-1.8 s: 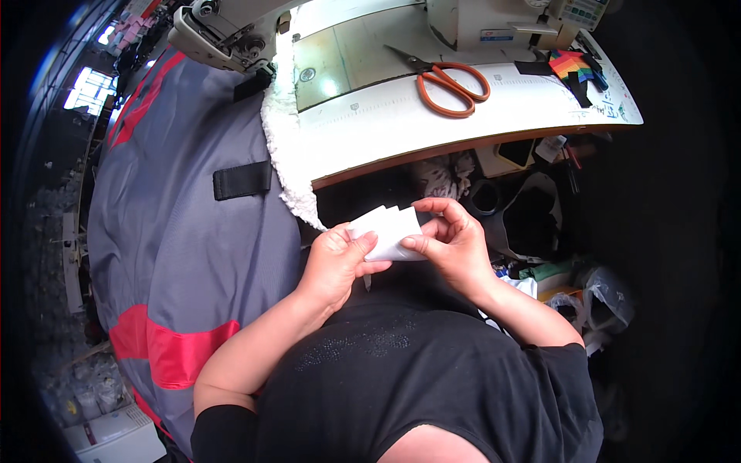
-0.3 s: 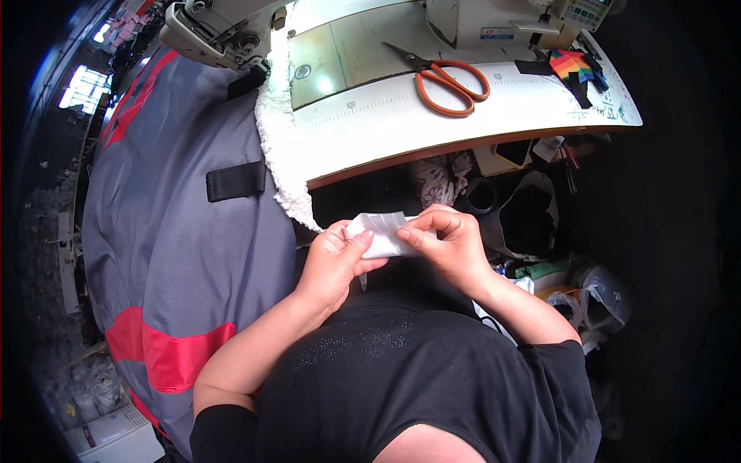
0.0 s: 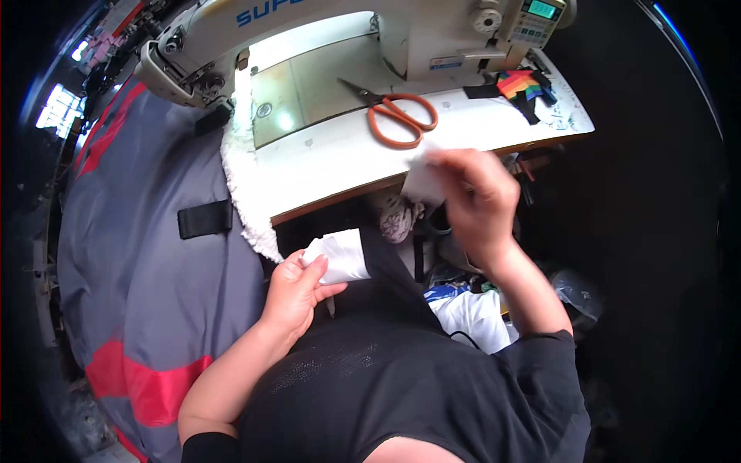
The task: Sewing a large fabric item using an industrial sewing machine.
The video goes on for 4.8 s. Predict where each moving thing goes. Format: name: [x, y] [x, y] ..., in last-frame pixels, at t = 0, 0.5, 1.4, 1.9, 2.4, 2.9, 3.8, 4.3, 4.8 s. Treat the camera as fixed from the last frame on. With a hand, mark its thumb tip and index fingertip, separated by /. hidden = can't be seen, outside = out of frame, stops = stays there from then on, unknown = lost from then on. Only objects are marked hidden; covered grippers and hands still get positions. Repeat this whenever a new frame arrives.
white printed care label: [426, 176] [457, 98] stops
bunch of white labels: [337, 257] [341, 248] [360, 250] [357, 253] [359, 248] [358, 250] hidden hidden hidden
left hand: [322, 254]/[330, 247] [323, 245]/[335, 238] [336, 250]/[345, 245] [341, 253]/[352, 247] [335, 250]/[340, 246] [333, 250]/[342, 244] [325, 251]/[328, 248] [328, 251]/[328, 250] [326, 250]/[335, 246]
right hand: [438, 169]/[438, 159] [469, 139]/[472, 121] [388, 240]/[393, 233] [371, 251]/[374, 253] [379, 237]/[379, 241] [367, 256]/[375, 256] [474, 129]/[476, 115] [458, 184]/[456, 172] [351, 271]/[346, 254]

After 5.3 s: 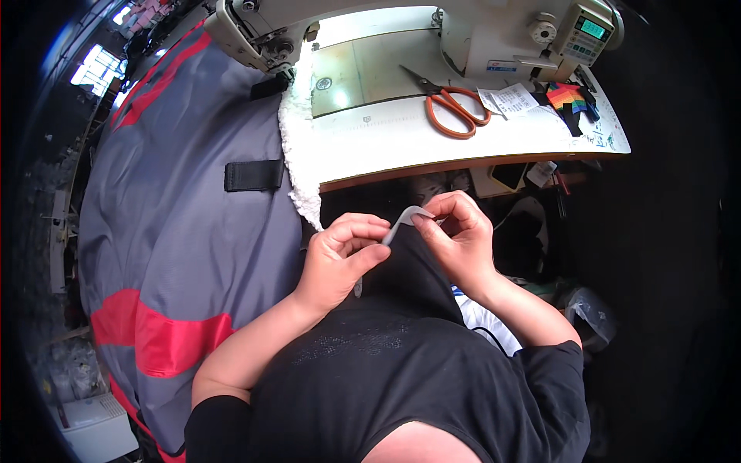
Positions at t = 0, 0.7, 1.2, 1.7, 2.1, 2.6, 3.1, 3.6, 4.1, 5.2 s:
large gray and red fabric cover: [191, 214] [191, 214] [191, 214] [191, 214] [191, 214] [191, 214] [191, 214] [191, 214] [170, 216] [195, 210]
white fleece trim strip: [299, 145] [299, 145] [299, 145] [299, 145] [299, 145] [299, 145] [299, 145] [299, 145] [296, 132] [261, 145]
white size label marked 135: [406, 218] [404, 246] [396, 246] [387, 250] [386, 249] [379, 249] [366, 245] [365, 240] [362, 114] [287, 112]
left hand: [377, 236]/[387, 233] [386, 234]/[388, 228] [388, 230]/[387, 231] [381, 236]/[384, 235] [381, 235]/[385, 232] [372, 229]/[376, 230] [358, 220]/[366, 221] [361, 220]/[359, 218] [321, 162]/[281, 132] [254, 104]/[266, 93]
right hand: [419, 217]/[429, 215] [408, 232]/[399, 224] [405, 233]/[401, 225] [400, 233]/[395, 228] [399, 233]/[394, 229] [407, 226]/[400, 217] [382, 227]/[371, 213] [380, 238]/[368, 209] [380, 114]/[382, 116] [311, 120]/[297, 104]

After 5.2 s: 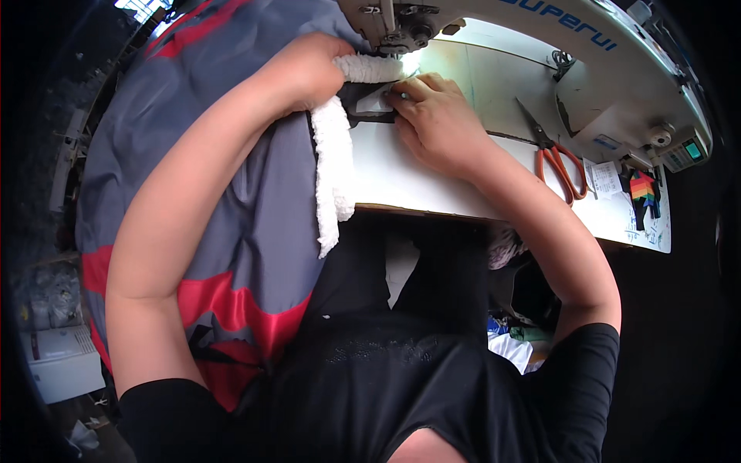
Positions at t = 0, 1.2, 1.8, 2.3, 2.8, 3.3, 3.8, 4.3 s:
large gray and red fabric cover: [232, 185] [235, 189] [232, 126] [235, 112] [208, 163] [243, 120] [234, 181] [240, 176]
white fleece trim strip: [332, 127] [342, 140] [403, 153] [410, 142] [410, 153] [410, 153] [410, 153] [444, 205]
left hand: [340, 77]/[356, 69] [374, 114]/[375, 112] [363, 114]/[387, 89] [345, 106]/[351, 78] [205, 203]/[171, 190] [208, 122]/[185, 122] [378, 187]/[371, 123] [398, 207]/[369, 123]
right hand: [404, 120]/[390, 94] [416, 108]/[394, 94] [419, 131]/[393, 102] [433, 115]/[405, 83] [386, 266]/[398, 261] [351, 255]/[346, 239] [394, 366]/[443, 360] [423, 201]/[435, 215]

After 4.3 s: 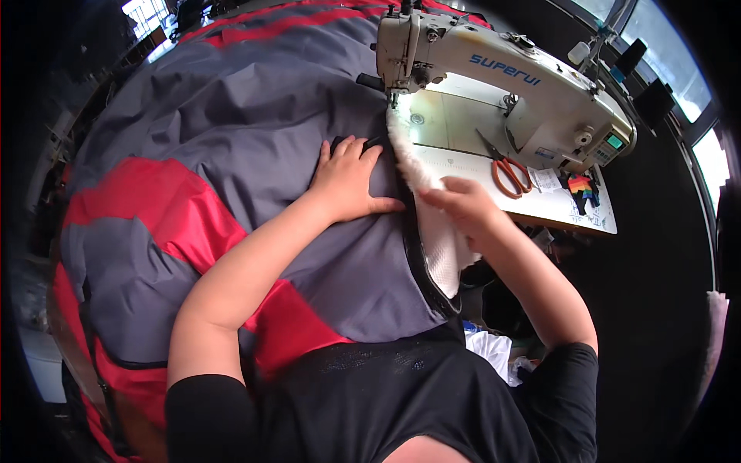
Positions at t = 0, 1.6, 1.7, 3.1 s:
large gray and red fabric cover: [255, 179] [249, 179] [250, 177] [277, 147]
white fleece trim strip: [428, 203] [404, 204] [402, 199] [422, 200]
left hand: [395, 204]/[375, 142] [392, 202]/[399, 194] [389, 186]/[398, 174] [284, 165]/[283, 132]
right hand: [419, 187]/[424, 204] [410, 225]/[417, 214] [409, 228]/[414, 217] [412, 159]/[401, 136]

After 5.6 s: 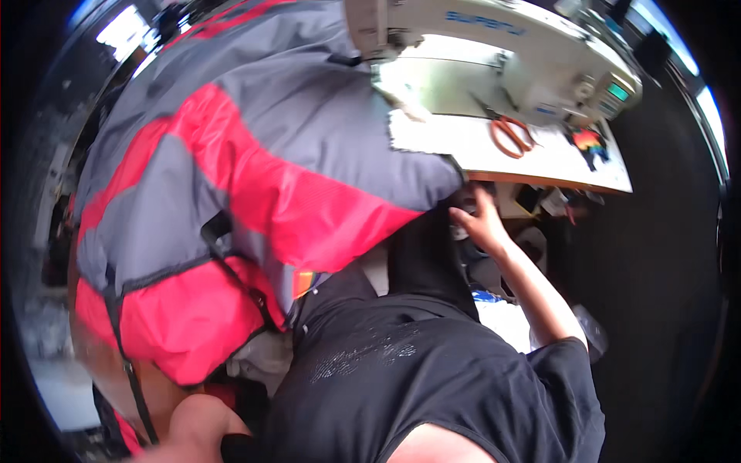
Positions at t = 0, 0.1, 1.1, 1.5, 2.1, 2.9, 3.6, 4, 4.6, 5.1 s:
large gray and red fabric cover: [249, 174] [249, 174] [266, 157] [267, 123] [264, 139] [253, 139] [253, 136] [252, 135] [254, 131] [261, 126]
white fleece trim strip: [411, 122] [411, 122] [411, 122] [411, 122] [411, 122] [374, 120] [377, 115] [387, 134] [389, 100] [387, 88]
right hand: [452, 211]/[468, 185] [450, 207]/[465, 182] [442, 251]/[445, 256] [395, 255]/[398, 264] [372, 257]/[374, 264] [400, 163]/[392, 153] [388, 175]/[384, 167] [390, 109]/[383, 98] [402, 100]/[395, 92] [396, 118]/[393, 113]

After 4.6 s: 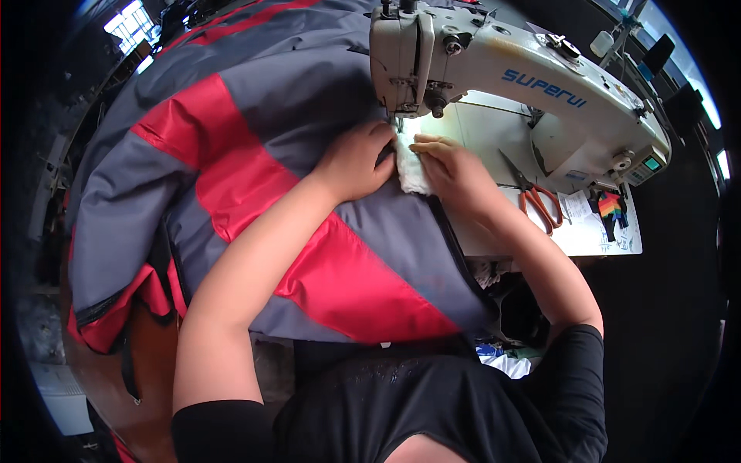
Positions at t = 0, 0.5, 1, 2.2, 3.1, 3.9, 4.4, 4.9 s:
large gray and red fabric cover: [249, 179] [257, 177] [277, 173] [278, 150] [266, 150] [246, 198] [268, 198] [283, 226]
white fleece trim strip: [411, 162] [410, 149] [406, 134] [409, 127] [409, 127] [409, 127] [409, 127] hidden
left hand: [390, 158]/[393, 138] [343, 205]/[325, 161] [334, 146]/[332, 110] [339, 141]/[334, 100] [379, 148]/[380, 114] [285, 156]/[257, 143] [355, 157]/[357, 129] [332, 143]/[343, 119]
right hand: [424, 159]/[416, 146] [417, 182]/[413, 175] [412, 166]/[405, 153] [429, 164]/[431, 164] [456, 225]/[448, 194] [393, 188]/[403, 152] [399, 179]/[410, 159] [562, 293]/[556, 307]

